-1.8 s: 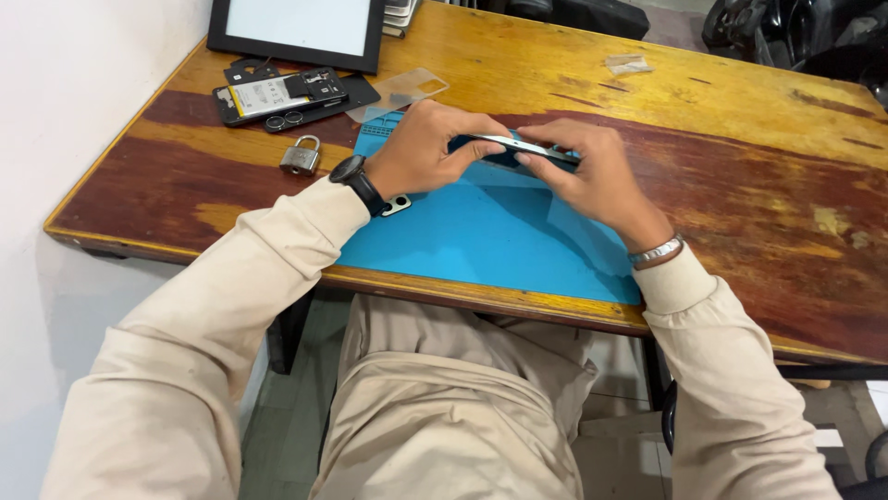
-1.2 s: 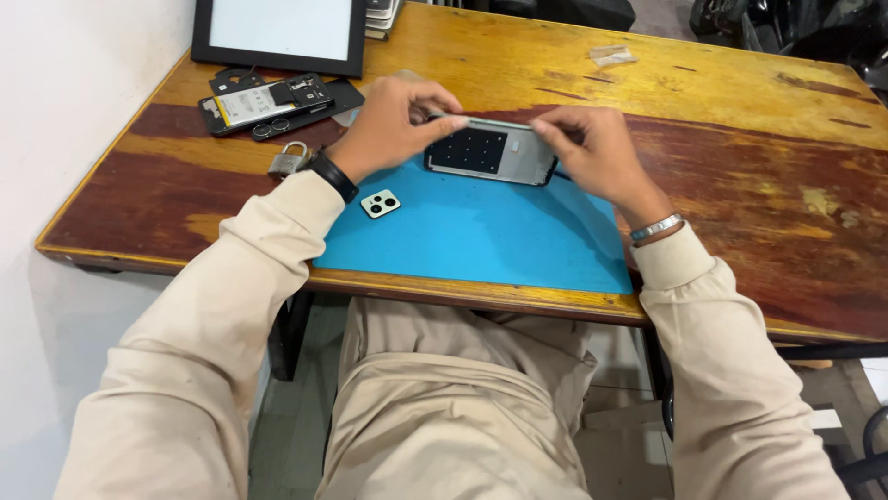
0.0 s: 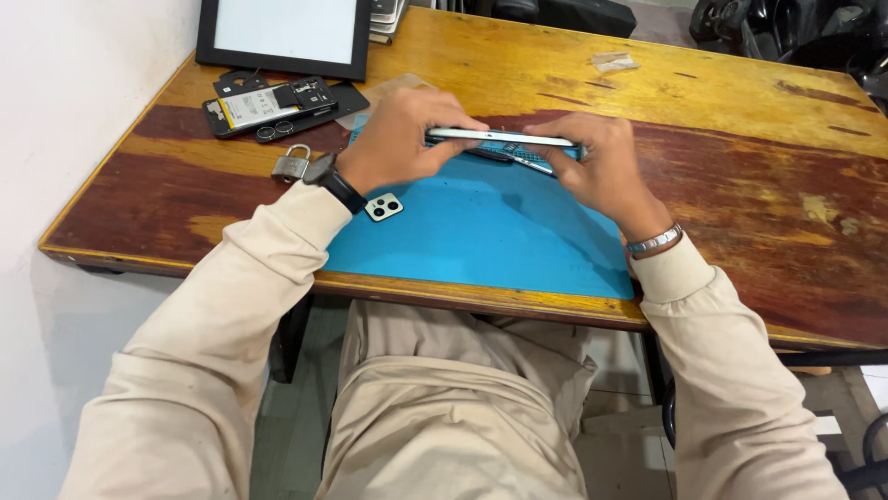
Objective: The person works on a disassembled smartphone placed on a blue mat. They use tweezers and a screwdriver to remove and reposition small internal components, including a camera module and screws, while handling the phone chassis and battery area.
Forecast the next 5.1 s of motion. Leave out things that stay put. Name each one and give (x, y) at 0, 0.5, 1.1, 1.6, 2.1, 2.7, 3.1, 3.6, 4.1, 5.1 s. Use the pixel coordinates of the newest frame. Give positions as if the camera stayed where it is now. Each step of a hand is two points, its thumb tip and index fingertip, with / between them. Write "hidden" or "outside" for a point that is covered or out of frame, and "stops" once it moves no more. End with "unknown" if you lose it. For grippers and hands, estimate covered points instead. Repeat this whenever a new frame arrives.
opened smartphone with exposed battery: (499, 139) (476, 147) (484, 148) (482, 167) (506, 174) (491, 226) (486, 240) (495, 246) stops
silver precision screwdriver: (578, 137) (578, 137) (578, 137) (578, 137) (578, 137) (578, 137) (578, 137) (594, 159) (580, 161) (541, 110)
left hand: (476, 149)/(483, 131) (479, 137)/(490, 126) (483, 139)/(474, 143) (484, 123)/(486, 157) (487, 140)/(479, 155) (487, 184)/(474, 193) (465, 179)/(475, 183) (453, 188)/(455, 180) (477, 163)/(465, 163) (472, 137)/(467, 154)
right hand: (534, 145)/(528, 127) (531, 140)/(514, 131) (559, 109)/(536, 138) (539, 116)/(531, 153) (545, 112)/(539, 146) (528, 184)/(522, 206) (513, 211)/(520, 227) (583, 132)/(591, 144) (591, 172)/(576, 153) (542, 114)/(579, 79)

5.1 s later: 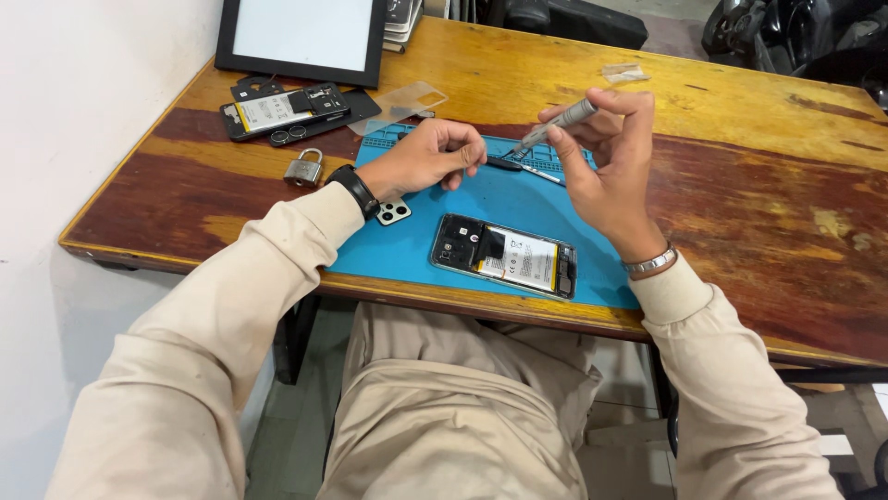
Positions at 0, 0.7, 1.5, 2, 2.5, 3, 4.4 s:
silver precision screwdriver: (552, 126) (545, 133) (545, 135) (531, 144) (491, 170) (483, 173) (458, 170)
left hand: (484, 149)/(478, 166) (484, 149)/(480, 167) (485, 155)/(479, 170) (477, 166)/(476, 186) (461, 188)/(448, 213) (466, 186)/(444, 214) (434, 270)/(452, 221)
right hand: (553, 129)/(590, 96) (549, 136)/(593, 113) (549, 136)/(593, 114) (536, 141)/(574, 115) (494, 168)/(520, 135) (485, 172)/(509, 137) (459, 184)/(458, 142)

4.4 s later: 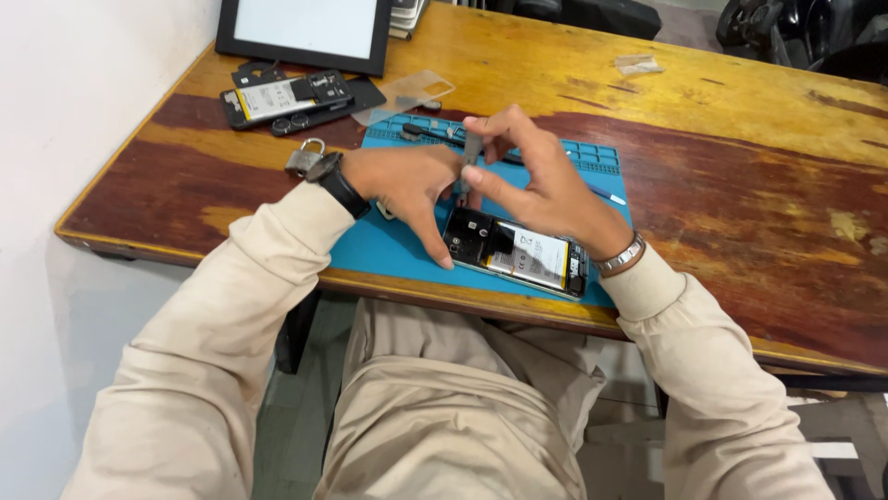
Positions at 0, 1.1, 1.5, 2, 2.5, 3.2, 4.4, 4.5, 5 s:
silver precision screwdriver: (469, 164) (481, 152) (515, 131) (527, 121) (545, 93) (541, 101) (534, 109) (522, 124) (502, 144)
left hand: (442, 266)/(461, 216) (416, 119)/(422, 113) (406, 151)/(414, 141) (443, 138)/(436, 132) (480, 107)/(478, 134) (480, 110)/(481, 137) (485, 113)/(477, 161) (489, 130)/(476, 178) (478, 126)/(475, 199)
right hand: (470, 178)/(470, 134) (468, 153)/(496, 119) (504, 121)/(533, 89) (520, 112)/(552, 77) (551, 92)/(589, 80) (542, 97)/(580, 84) (533, 99)/(565, 71) (523, 108)/(549, 74) (500, 136)/(510, 95)

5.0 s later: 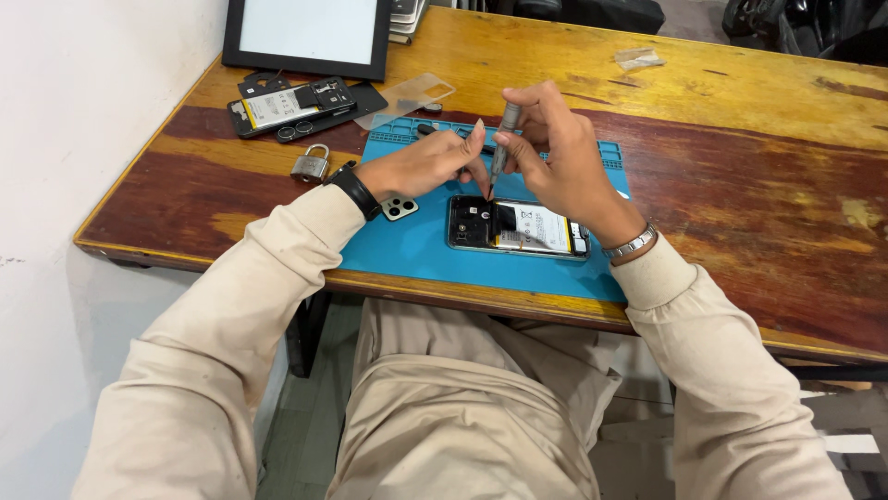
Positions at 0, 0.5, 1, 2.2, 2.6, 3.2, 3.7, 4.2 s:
left hand: (478, 129)/(479, 201) (478, 132)/(480, 201) (483, 138)/(480, 200) (484, 137)/(480, 199) (484, 138)/(481, 199) (482, 136)/(476, 196) (479, 126)/(483, 195) (447, 90)/(441, 120)
right hand: (500, 138)/(508, 97) (500, 142)/(503, 105) (500, 142)/(503, 110) (501, 148)/(504, 113) (502, 146)/(504, 113) (499, 149)/(501, 116) (494, 146)/(514, 113) (502, 134)/(500, 112)

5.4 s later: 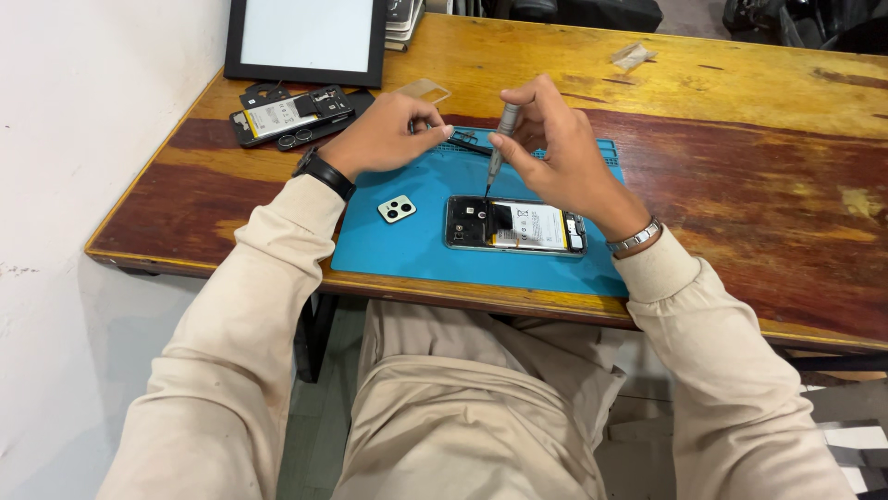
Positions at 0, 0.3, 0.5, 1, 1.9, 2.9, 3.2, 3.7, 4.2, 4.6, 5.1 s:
silver precision screwdriver: (499, 146) (495, 146) (496, 146) (493, 152) (495, 148) (490, 144) (494, 147) (506, 123) (517, 110) stops
left hand: (448, 134)/(440, 138) (450, 136)/(439, 141) (451, 137)/(441, 141) (470, 216)/(478, 195) (428, 107)/(418, 122) (422, 142)/(414, 136) (462, 132)/(454, 138) (474, 127)/(466, 157) (466, 115)/(457, 145) stops
right hand: (493, 138)/(509, 102) (487, 143)/(501, 105) (485, 147)/(499, 109) (489, 155)/(507, 123) (492, 143)/(501, 113) (490, 148)/(493, 98) (489, 157)/(496, 99) (501, 130)/(525, 80) (514, 114)/(549, 82) stops

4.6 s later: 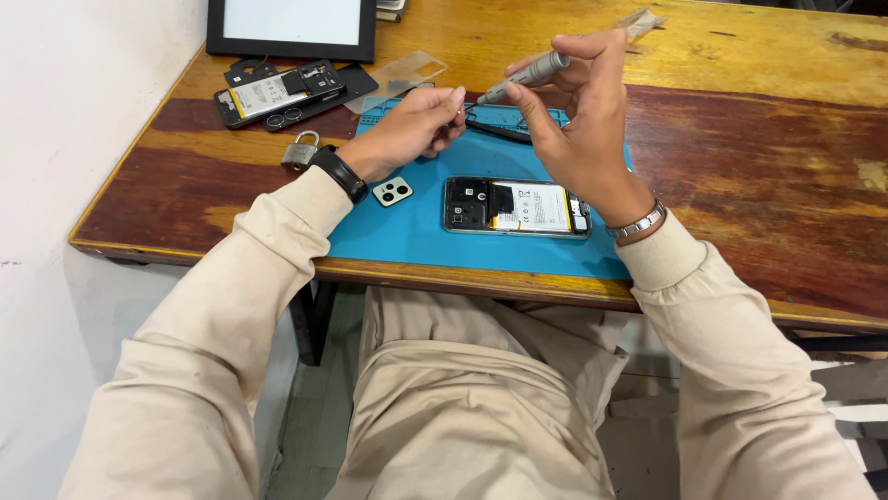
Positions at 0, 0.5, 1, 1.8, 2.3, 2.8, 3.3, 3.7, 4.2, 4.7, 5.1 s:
silver precision screwdriver: (519, 81) (514, 84) (514, 85) (477, 129) (471, 137) (462, 158) (458, 164) stops
left hand: (460, 89)/(455, 126) (464, 91)/(458, 131) (469, 99)/(464, 130) (432, 176)/(449, 182) (430, 179)/(448, 185) (414, 205)/(442, 217) (418, 203)/(443, 212) (415, 99)/(425, 105) (414, 141)/(424, 129) (423, 132)/(421, 124) (429, 142)/(423, 135)
right hand: (513, 85)/(558, 58) (509, 88)/(554, 60) (509, 88)/(552, 58) (473, 134)/(497, 84) (469, 141)/(487, 92) (461, 170)/(469, 111) (457, 180)/(459, 123) (460, 181)/(447, 130) (495, 151)/(472, 130) (497, 154)/(465, 132) (494, 151)/(459, 120)

